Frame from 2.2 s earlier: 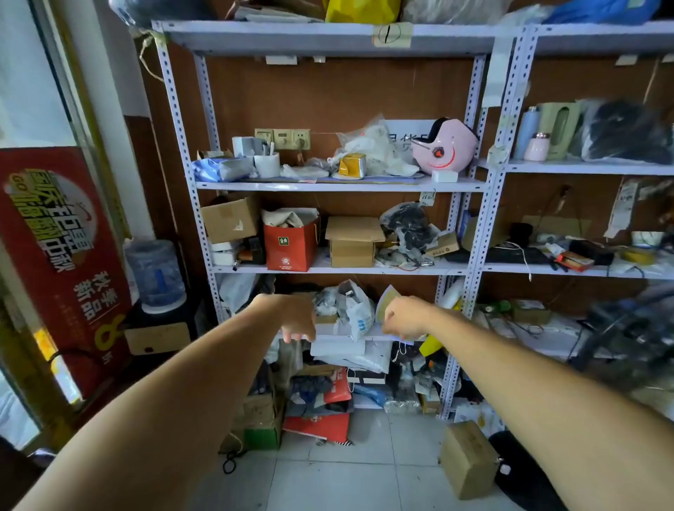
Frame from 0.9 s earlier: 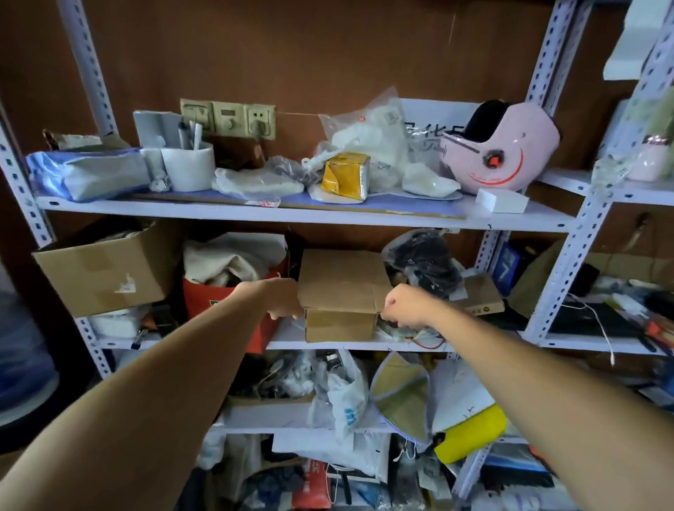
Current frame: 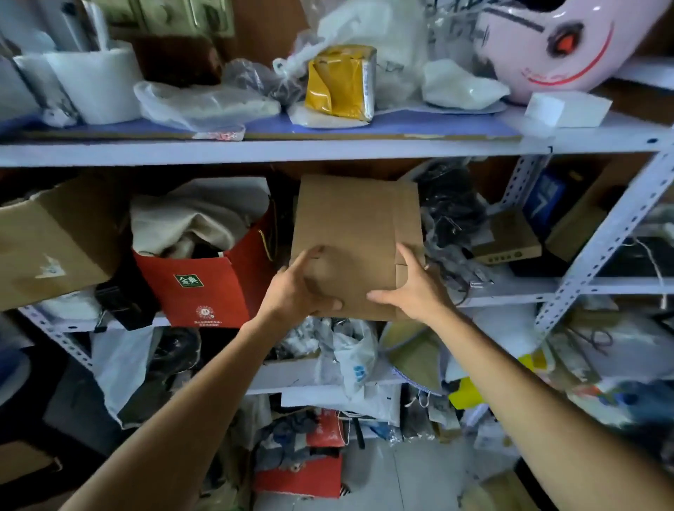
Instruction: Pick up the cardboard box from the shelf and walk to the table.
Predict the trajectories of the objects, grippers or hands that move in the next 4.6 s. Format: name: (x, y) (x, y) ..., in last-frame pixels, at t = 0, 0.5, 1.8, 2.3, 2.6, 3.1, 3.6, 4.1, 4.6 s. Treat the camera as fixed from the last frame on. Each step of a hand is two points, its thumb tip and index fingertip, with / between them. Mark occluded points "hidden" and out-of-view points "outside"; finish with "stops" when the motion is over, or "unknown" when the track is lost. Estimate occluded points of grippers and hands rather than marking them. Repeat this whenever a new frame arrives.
small brown cardboard box: (356, 244) (513, 455) hidden hidden hidden hidden hidden hidden hidden
left hand: (339, 308)/(323, 250) outside/(463, 424) unknown
right hand: (364, 295)/(398, 243) outside unknown

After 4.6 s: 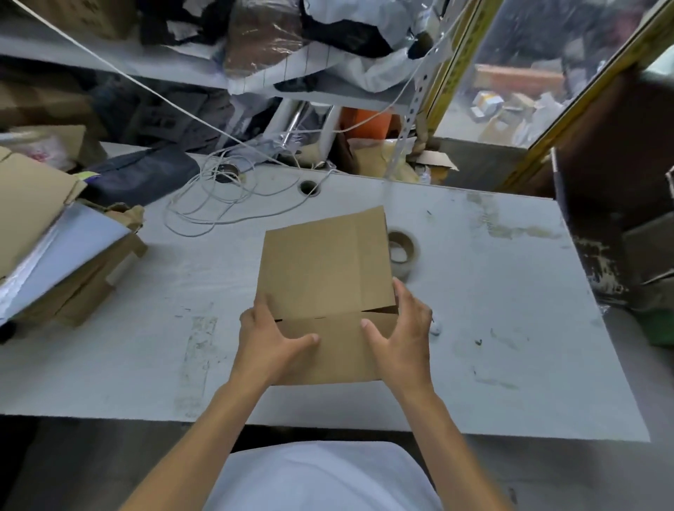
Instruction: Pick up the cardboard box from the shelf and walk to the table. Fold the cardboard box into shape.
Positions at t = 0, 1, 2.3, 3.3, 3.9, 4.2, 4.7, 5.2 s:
small brown cardboard box: (326, 295) (353, 297) (328, 296) (345, 280) (349, 279) (349, 285) (348, 280) (362, 264)
left hand: (319, 335)/(266, 289) (369, 326)/(334, 286) (316, 315)/(309, 285) (300, 278)/(292, 280) (318, 281)/(277, 207) (313, 283)/(302, 250) (322, 274)/(307, 238) (332, 260)/(334, 237)
right hand: (363, 320)/(394, 277) (356, 319)/(358, 294) (367, 299)/(374, 294) (378, 286)/(384, 259) (370, 275)/(403, 213) (373, 282)/(383, 251) (381, 269)/(392, 237) (388, 263)/(387, 235)

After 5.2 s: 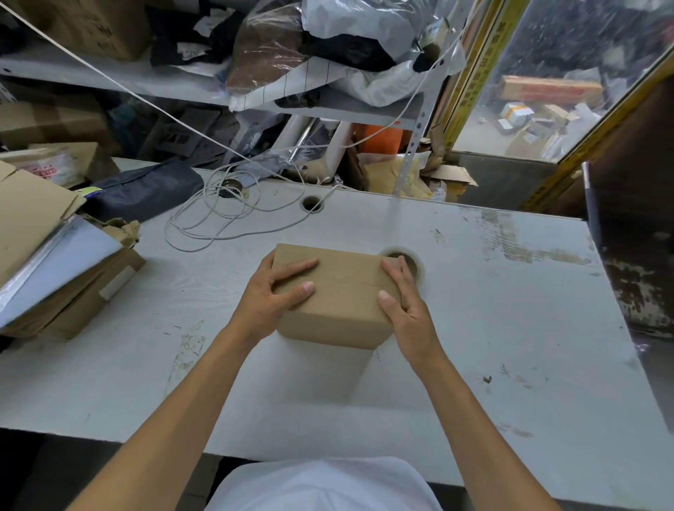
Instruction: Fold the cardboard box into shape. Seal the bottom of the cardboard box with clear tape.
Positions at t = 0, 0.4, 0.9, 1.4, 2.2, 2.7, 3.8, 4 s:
small brown cardboard box: (337, 296) (330, 291) (335, 284) (323, 294) (307, 309) stops
roll of clear tape: (403, 266) (403, 266) (401, 265) (331, 222) (314, 241) (315, 241) (420, 275) (407, 298)
left hand: (314, 287)/(319, 261) (299, 291)/(310, 272) (302, 289)/(312, 270) (304, 289)/(303, 269) (270, 229)/(274, 238) (272, 239)/(269, 234) (216, 260)/(210, 263) (225, 264)/(217, 265)
right hand: (378, 291)/(378, 260) (382, 278)/(394, 244) (411, 254)/(419, 259) (348, 225)/(353, 193) (330, 259)/(335, 216) (331, 263)/(332, 212) (420, 298)/(410, 238) (408, 313)/(394, 271)

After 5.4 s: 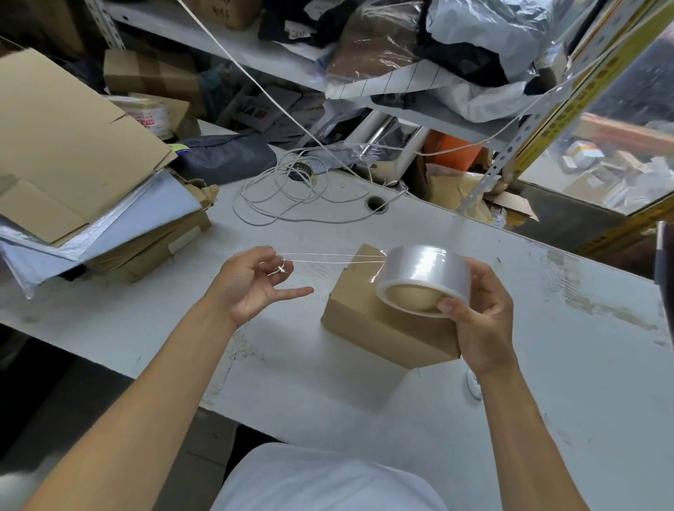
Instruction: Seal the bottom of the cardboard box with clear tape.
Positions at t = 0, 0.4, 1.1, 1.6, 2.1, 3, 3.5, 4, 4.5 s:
small brown cardboard box: (384, 316) (384, 316) (384, 316) (384, 316) (384, 316) (384, 316) (384, 316) (401, 321) (407, 326)
roll of clear tape: (423, 280) (437, 279) (453, 282) (456, 285) (468, 288) (465, 290) stops
left hand: (283, 254)/(271, 257) (287, 246)/(274, 251) (306, 237)/(293, 242) (316, 242)/(302, 246) (320, 245)/(311, 248) (330, 295)/(329, 290) (332, 287)/(332, 282) (388, 351)/(344, 256) (386, 350)/(353, 243)
right hand: (439, 298)/(450, 262) (457, 291)/(466, 255) (482, 286)/(483, 260) (478, 296)/(485, 264) (506, 294)/(493, 262) (500, 298)/(493, 264) (483, 305)/(495, 268) (496, 300)/(494, 264) (490, 304)/(497, 271)

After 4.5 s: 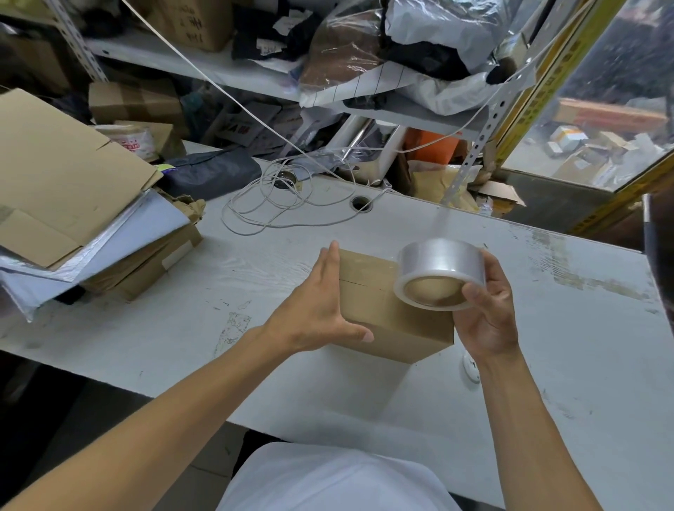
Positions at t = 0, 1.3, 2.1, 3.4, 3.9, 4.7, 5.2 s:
small brown cardboard box: (388, 310) (392, 310) (402, 311) (393, 310) (390, 308) stops
roll of clear tape: (440, 274) (496, 302) (515, 319) (510, 322) (504, 330) (506, 333) (499, 341)
left hand: (373, 337)/(334, 239) (353, 325)/(339, 251) (387, 336)/(350, 260) (413, 348)/(409, 264) (421, 354)/(429, 271) (432, 355)/(446, 281) (430, 355)/(458, 289)
right hand: (465, 281)/(467, 249) (493, 318)/(493, 270) (492, 330)/(503, 290) (484, 329)/(498, 289) (483, 335)/(492, 300) (482, 340)/(492, 308) (478, 345)/(486, 311)

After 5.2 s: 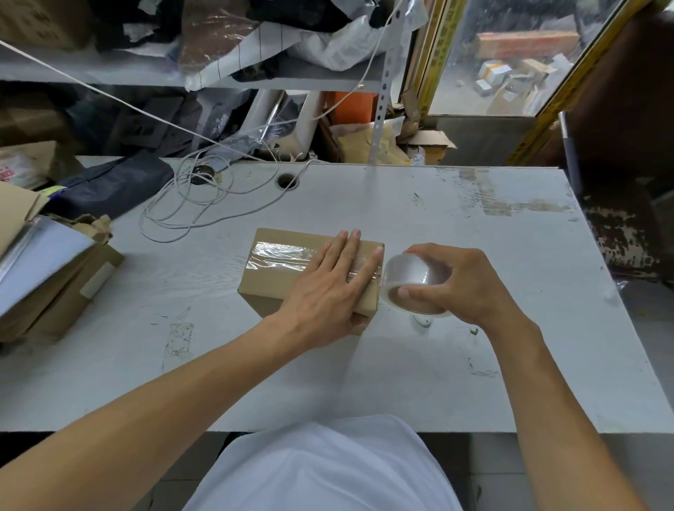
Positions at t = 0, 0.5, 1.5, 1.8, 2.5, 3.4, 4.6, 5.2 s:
small brown cardboard box: (311, 276) (309, 278) (242, 272) stops
roll of clear tape: (418, 283) (409, 303) (338, 376) stops
small white oval cutter: (422, 320) (421, 314) (420, 305) (366, 262) (334, 295) hidden (368, 286) (368, 286)
left hand: (365, 313)/(375, 243) (372, 320)/(384, 245) (302, 306)/(307, 235) (301, 307)/(306, 234) (302, 304)/(304, 233) (303, 302)/(288, 224) (304, 294)/(287, 223) (302, 296)/(285, 220)
right hand: (400, 292)/(403, 257) (395, 313)/(400, 285) (417, 315)/(424, 313) (369, 258)/(360, 260) (331, 292)/(331, 294) (334, 241)/(349, 218) (255, 317)/(307, 239) (264, 314)/(308, 237)

